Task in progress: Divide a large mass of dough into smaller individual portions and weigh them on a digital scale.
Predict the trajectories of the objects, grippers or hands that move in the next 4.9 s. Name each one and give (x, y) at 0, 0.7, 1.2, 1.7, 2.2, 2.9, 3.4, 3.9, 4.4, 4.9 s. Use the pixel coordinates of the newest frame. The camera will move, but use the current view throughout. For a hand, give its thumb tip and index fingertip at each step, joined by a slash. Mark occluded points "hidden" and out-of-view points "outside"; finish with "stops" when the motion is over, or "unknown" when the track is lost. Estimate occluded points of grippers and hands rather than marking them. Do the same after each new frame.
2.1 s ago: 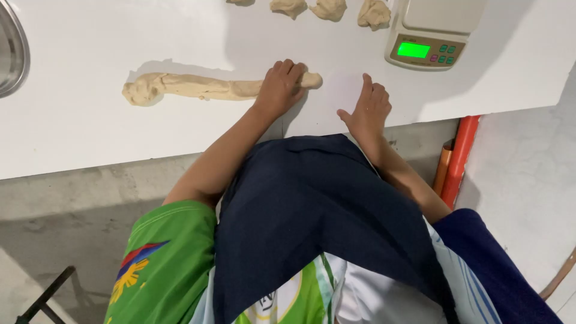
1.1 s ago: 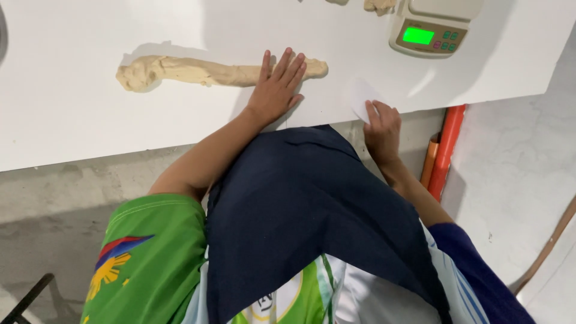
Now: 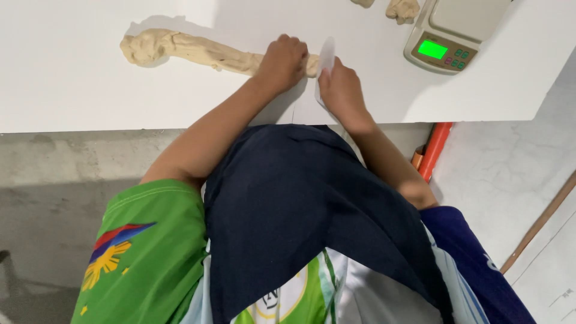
long dough log: (220, 56) (220, 52) (222, 50) (217, 42) (222, 37) (228, 38) (212, 38) (200, 35) (199, 28) (206, 19)
white plastic dough scraper: (326, 68) (327, 71) (383, 67) stops
small dough portion: hidden hidden (325, 68) (403, 29) outside stops
left hand: (304, 59)/(302, 55) (297, 63)/(296, 51) (291, 75)/(304, 66) (289, 64)/(296, 53) (284, 71)/(288, 50) (281, 77)/(292, 45) (281, 75)/(283, 52) (282, 65)/(283, 55) (280, 60)/(282, 41) (283, 63)/(283, 40)
right hand: (324, 71)/(328, 69) (325, 67)/(327, 73) (365, 76)/(393, 37) (392, 39)/(408, 17) (458, 38)/(492, 13) (355, 92)/(367, 53) (318, 72)/(317, 47) (293, 65)/(294, 63) outside (483, 9)/outside

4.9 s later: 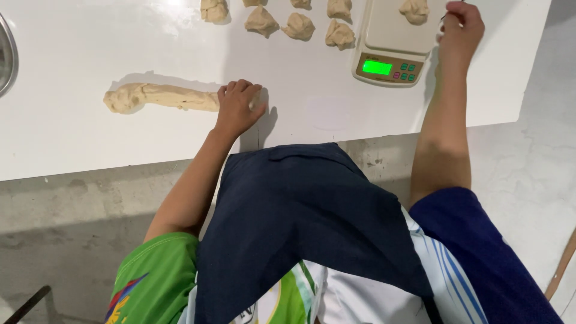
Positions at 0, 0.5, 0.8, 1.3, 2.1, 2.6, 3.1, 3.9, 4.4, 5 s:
long dough log: (182, 97) (184, 101) (186, 99) (175, 107) (180, 105) (186, 109) (186, 109) (188, 101) stops
left hand: (263, 108)/(259, 89) (253, 98)/(255, 99) (252, 95)/(256, 90) (261, 92)/(261, 87) (254, 99)/(251, 96) (310, 62)/(315, 38) (293, 86)/(300, 78) (257, 101)/(258, 98) (255, 106)/(256, 86) (259, 108)/(261, 96)
right hand: (443, 20)/(445, 11) (354, 68)/(350, 64) (439, 2)/outside (269, 116)/(262, 95) (297, 79)/(295, 78) (328, 71)/(334, 42) (425, 9)/(427, 4) (273, 104)/(269, 88) (261, 102)/(264, 98) (437, 5)/outside

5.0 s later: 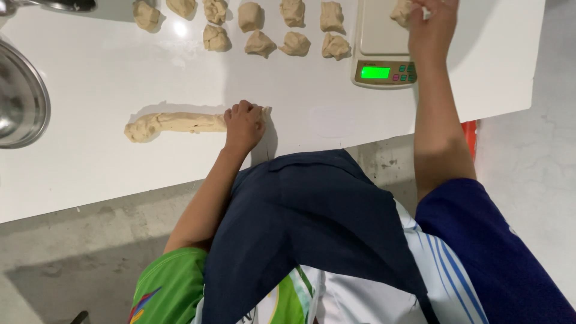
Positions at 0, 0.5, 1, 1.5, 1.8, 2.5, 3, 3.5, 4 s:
long dough log: (194, 122) (196, 121) (189, 125) (183, 123) (188, 121) (176, 129) (157, 125) (149, 119) (158, 122)
left hand: (260, 122)/(261, 110) (260, 123)/(257, 106) (248, 110)/(247, 110) (242, 112)/(239, 112) (286, 112)/(283, 112) (283, 114)/(279, 98) (213, 110)/(211, 100) (237, 89)/(235, 88) (236, 106)/(238, 81)
right hand: (418, 6)/outside (410, 20)/(411, 17) (440, 49)/(435, 46) (412, 44)/(407, 41) (311, 108)/(301, 96) (360, 27)/(361, 26) (359, 29)/(375, 3) (236, 111)/(235, 97) (264, 79)/(262, 79)

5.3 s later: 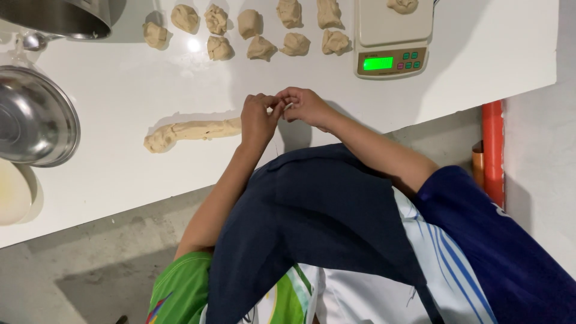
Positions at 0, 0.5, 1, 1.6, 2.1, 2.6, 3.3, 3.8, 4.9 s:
left hand: (281, 104)/(279, 102) (274, 107)/(284, 91) (263, 113)/(274, 90) (263, 113)/(261, 113) (269, 107)/(266, 110) (272, 108)/(273, 96) (263, 118)/(267, 108) (265, 119)/(266, 107) (267, 118)/(269, 93)
right hand: (284, 115)/(274, 103) (294, 99)/(290, 93) (318, 67)/(320, 63) (418, 7)/(416, 5) (293, 101)/(284, 80) (275, 112)/(275, 115) (375, 28)/(373, 25) (412, 9)/outside outside

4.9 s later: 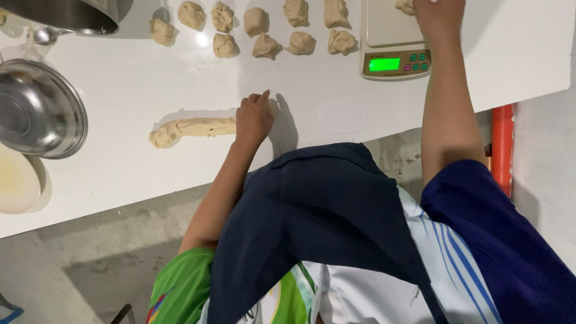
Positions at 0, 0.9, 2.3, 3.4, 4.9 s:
long dough log: (209, 127) (209, 127) (206, 128) (215, 135) (231, 131)
small dough portion: (405, 5) (405, 5) (405, 5) (216, 74) hidden
left hand: (267, 115)/(270, 90) (275, 91)/(284, 76) (259, 113)/(259, 107) (214, 68)/(214, 55) (244, 131)/(226, 119)
right hand: outside (295, 89)/(285, 73) outside (291, 105)/(289, 79) (342, 118)/(356, 107)

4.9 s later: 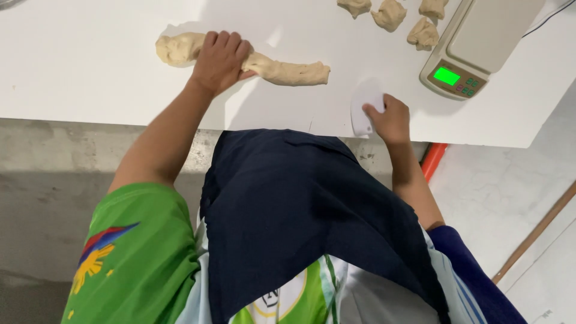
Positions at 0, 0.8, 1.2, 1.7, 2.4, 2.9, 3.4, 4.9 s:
long dough log: (243, 62) (227, 51) (225, 52) (220, 46) (199, 45) (205, 45) (198, 45) (199, 50)
white plastic dough scraper: (365, 108) (300, 48) (359, 75) (347, 83) stops
small dough portion: hidden hidden (313, 67) (310, 62) (475, 27) stops
left hand: (260, 70)/(242, 45) (293, 70)/(287, 58) (288, 77)/(286, 60) (273, 69)/(273, 48) (275, 71)/(279, 37) (274, 56)/(282, 35) (274, 60)/(280, 40) (258, 59)/(263, 49)
right hand: (365, 107)/(380, 103) (302, 56)/(306, 49) (354, 80)/(370, 70) (307, 75)/(308, 56) (477, 56)/(531, 27) (512, 102)/(516, 93) (486, 55)/(503, 43) (408, 48)/(411, 47)

